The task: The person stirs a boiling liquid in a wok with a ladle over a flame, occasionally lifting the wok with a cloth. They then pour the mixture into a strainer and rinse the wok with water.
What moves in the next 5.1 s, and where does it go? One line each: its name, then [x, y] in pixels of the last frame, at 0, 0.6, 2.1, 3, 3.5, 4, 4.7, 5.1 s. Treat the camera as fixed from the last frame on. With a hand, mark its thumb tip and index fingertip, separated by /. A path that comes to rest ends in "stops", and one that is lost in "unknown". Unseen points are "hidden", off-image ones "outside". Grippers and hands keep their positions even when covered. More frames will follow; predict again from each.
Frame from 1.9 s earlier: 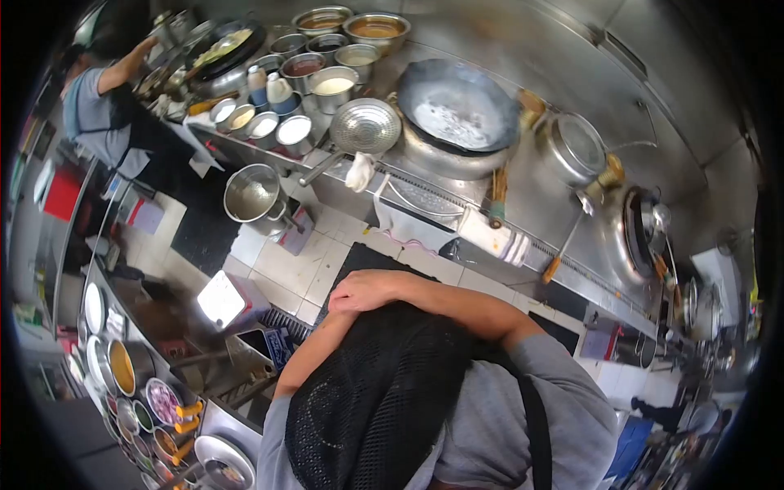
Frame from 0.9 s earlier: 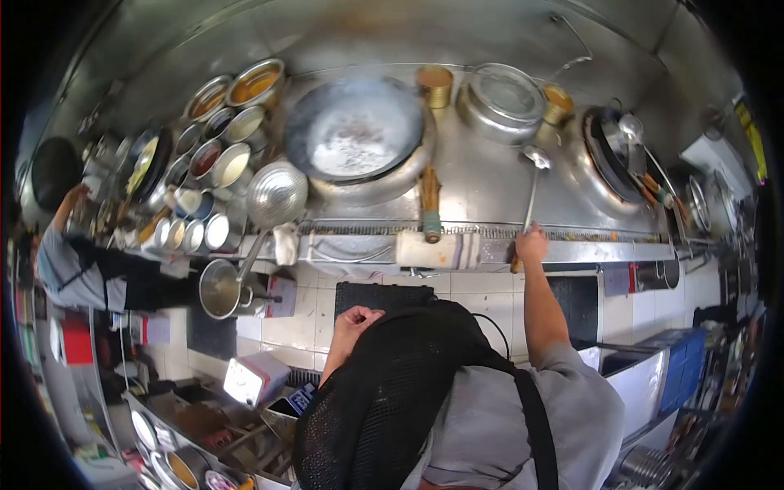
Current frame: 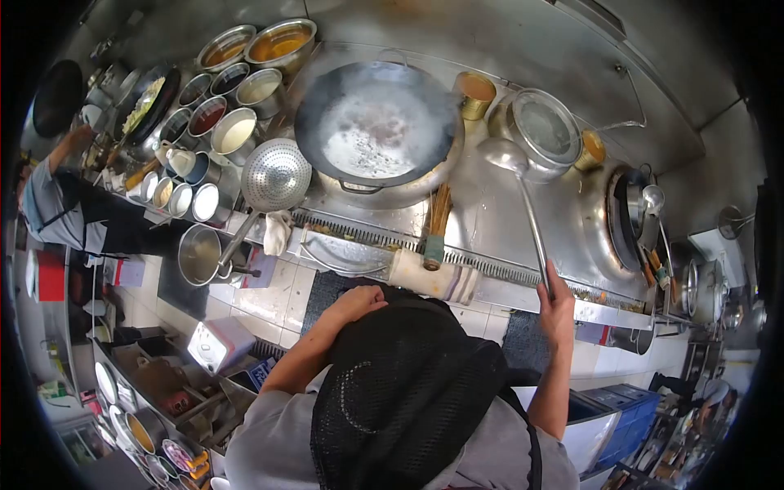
long steel ladle with wooden handle: [532, 218] [390, 149] [397, 204] [382, 144] [437, 186] [384, 162] [406, 138] [355, 173]
left hand: [386, 299]/[377, 296] [307, 296]/[301, 297] [305, 297]/[301, 294] [316, 299]/[311, 296] [318, 302]/[313, 301] [312, 300]/[309, 299] [300, 312]/[298, 310] [307, 306]/[305, 304]
right hand: [544, 284]/[553, 260] [437, 190]/[435, 167] [466, 252]/[460, 221] [407, 177]/[414, 162] [501, 237]/[495, 209] [432, 203]/[428, 179] [430, 158]/[438, 144] [395, 186]/[396, 180]

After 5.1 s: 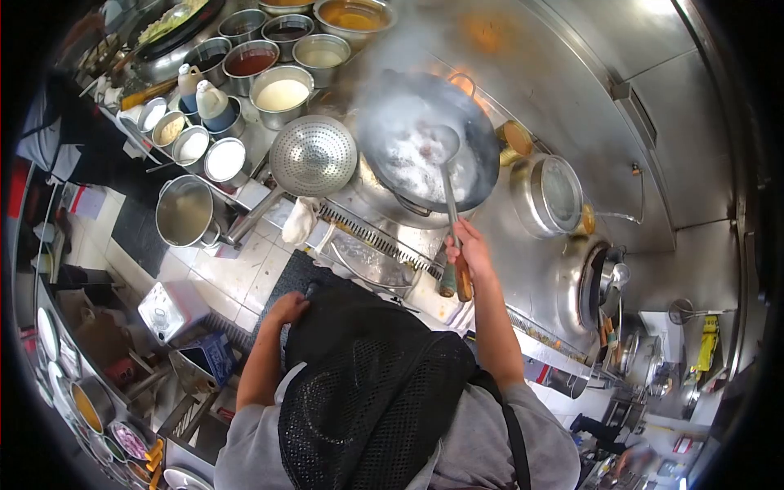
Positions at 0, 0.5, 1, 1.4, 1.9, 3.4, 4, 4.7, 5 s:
long steel ladle with wooden handle: [451, 207] [432, 212] [445, 229] [471, 233] [515, 258] [473, 193] [431, 213] [435, 234] [450, 250]
left hand: [307, 302]/[302, 299] [305, 307]/[300, 304] [302, 302]/[297, 303] [306, 296]/[301, 296] [304, 295]/[299, 294] [288, 320]/[284, 320] [290, 309]/[290, 312] [276, 311]/[274, 317] [275, 304]/[276, 308]
right hand: [458, 221]/[453, 212] [449, 221]/[443, 226] [458, 245]/[450, 235] [470, 265]/[478, 246] [530, 316]/[538, 290] [475, 205]/[486, 192] [443, 214]/[438, 228] [435, 263]/[441, 245] [454, 297]/[466, 277]

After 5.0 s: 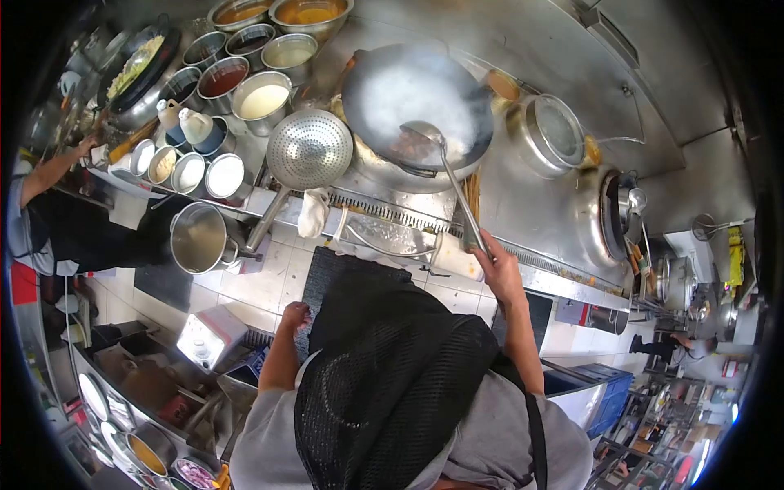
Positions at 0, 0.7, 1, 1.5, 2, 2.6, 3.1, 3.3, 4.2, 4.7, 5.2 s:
long steel ladle with wooden handle: [463, 203] [474, 200] [446, 163] [464, 146] [463, 171] [489, 165] [490, 190] [507, 188] [510, 227] stops
left hand: [307, 302]/[309, 306] [315, 293]/[316, 300] [304, 305]/[307, 312] [309, 314]/[308, 320] [314, 293]/[315, 296] [316, 309]/[315, 316] [319, 278]/[320, 285] [317, 294]/[315, 302] [345, 284]/[342, 285] [432, 275]/[429, 267] [445, 272]/[447, 253]
right hand: [479, 249]/[485, 227] [497, 236]/[499, 218] [456, 189]/[459, 172] [471, 161]/[473, 153] [472, 170]/[464, 172] [497, 204]/[504, 184] [495, 228]/[505, 209] [504, 228]/[516, 211] [498, 253]/[509, 237] [493, 254]/[508, 233] [486, 259]/[500, 238]

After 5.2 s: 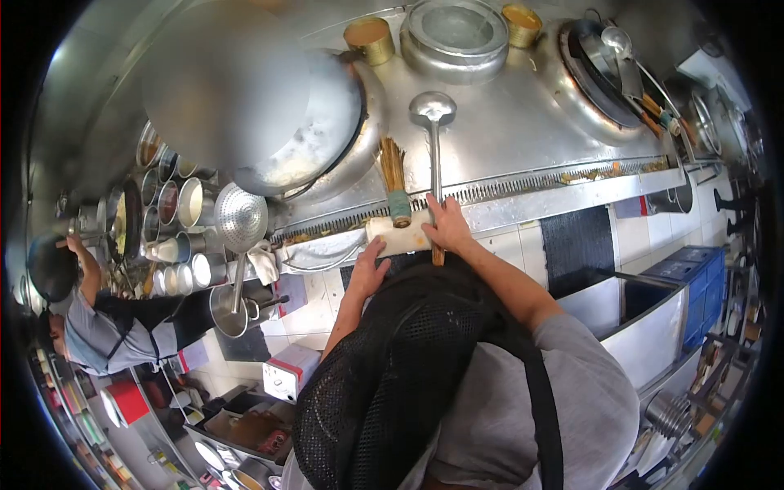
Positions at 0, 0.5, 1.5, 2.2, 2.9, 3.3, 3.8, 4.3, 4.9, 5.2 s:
long steel ladle with wooden handle: [436, 171] [432, 173] [461, 157] [365, 181] [292, 206] [263, 200] [413, 173] [494, 213] [446, 199] [426, 195]
left hand: [387, 259]/[381, 239] [361, 315]/[358, 320] [362, 311]/[366, 318] [337, 301]/[342, 307] [344, 325]/[351, 330] [336, 326]/[341, 329] [333, 319]/[335, 323] [339, 303]/[341, 303] [347, 303]/[348, 305] [338, 307]/[340, 309]
right hand: [426, 223]/[431, 192] [423, 225]/[427, 194] [469, 197]/[476, 171] [396, 216]/[398, 186] [302, 213]/[307, 202] [288, 188]/[285, 206] [431, 223]/[436, 194] [499, 266]/[508, 237] [452, 245]/[458, 216] [432, 234]/[435, 211]

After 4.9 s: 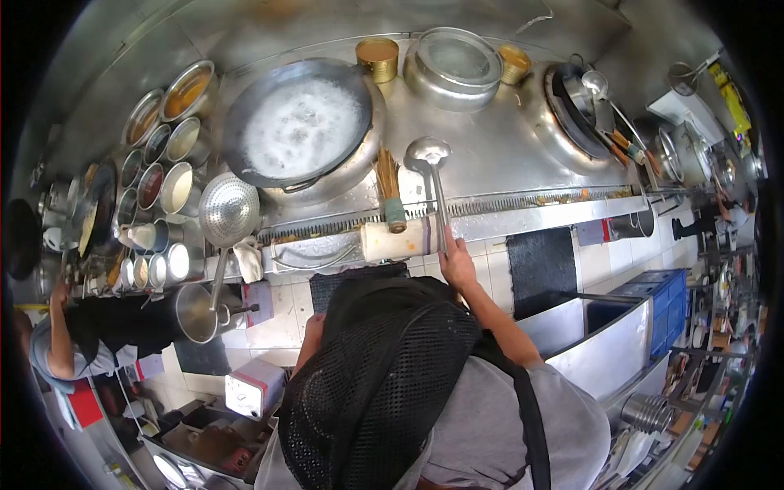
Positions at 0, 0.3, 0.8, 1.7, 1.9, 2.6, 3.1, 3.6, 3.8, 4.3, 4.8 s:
long steel ladle with wooden handle: [441, 208] [423, 202] [398, 166] [415, 197] [412, 195] [412, 197] [415, 193] [418, 198] [418, 198] [399, 188] [339, 152]
left hand: [328, 311]/[328, 314] [322, 313]/[322, 316] [305, 428]/[282, 362] [163, 453]/[161, 420] [176, 462]/[164, 413] [291, 293]/[298, 304] [288, 342]/[300, 351] [293, 337]/[299, 339] [300, 335]/[304, 334] [284, 309]/[289, 305] [293, 328]/[296, 323]
right hand: [444, 251]/[452, 224] [426, 240]/[431, 218] [428, 235]/[432, 216] [429, 230]/[433, 217] [426, 230]/[430, 217] [427, 237]/[431, 222] [428, 245]/[433, 224] [430, 246]/[435, 219] [422, 246]/[434, 225] [435, 245]/[438, 213] [372, 183]/[363, 159]

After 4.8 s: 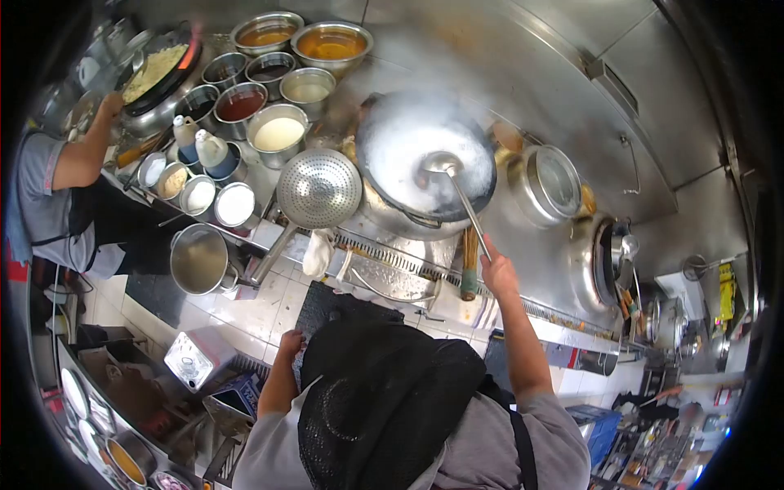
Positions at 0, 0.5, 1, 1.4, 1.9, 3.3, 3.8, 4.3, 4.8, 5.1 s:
long steel ladle with wooden handle: [472, 216] [448, 190] [457, 224] [497, 239] [499, 247] [496, 234] [508, 253] [463, 202] [475, 169] [453, 188]
left hand: [302, 332]/[305, 327] [302, 338]/[305, 332] [306, 333]/[307, 325] [336, 303]/[339, 299] [419, 220]/[420, 229] [422, 214]/[425, 224] [425, 248]/[426, 255] [338, 323]/[336, 328] [319, 377]/[315, 371] [318, 355]/[320, 360]
right hand: [485, 256]/[487, 234] [455, 220]/[461, 201] [476, 266]/[477, 240] [525, 280]/[524, 256] [514, 276]/[515, 253] [525, 273]/[523, 253] [528, 283]/[527, 261] [471, 237]/[475, 216] [478, 191]/[482, 175] [467, 216]/[468, 195]

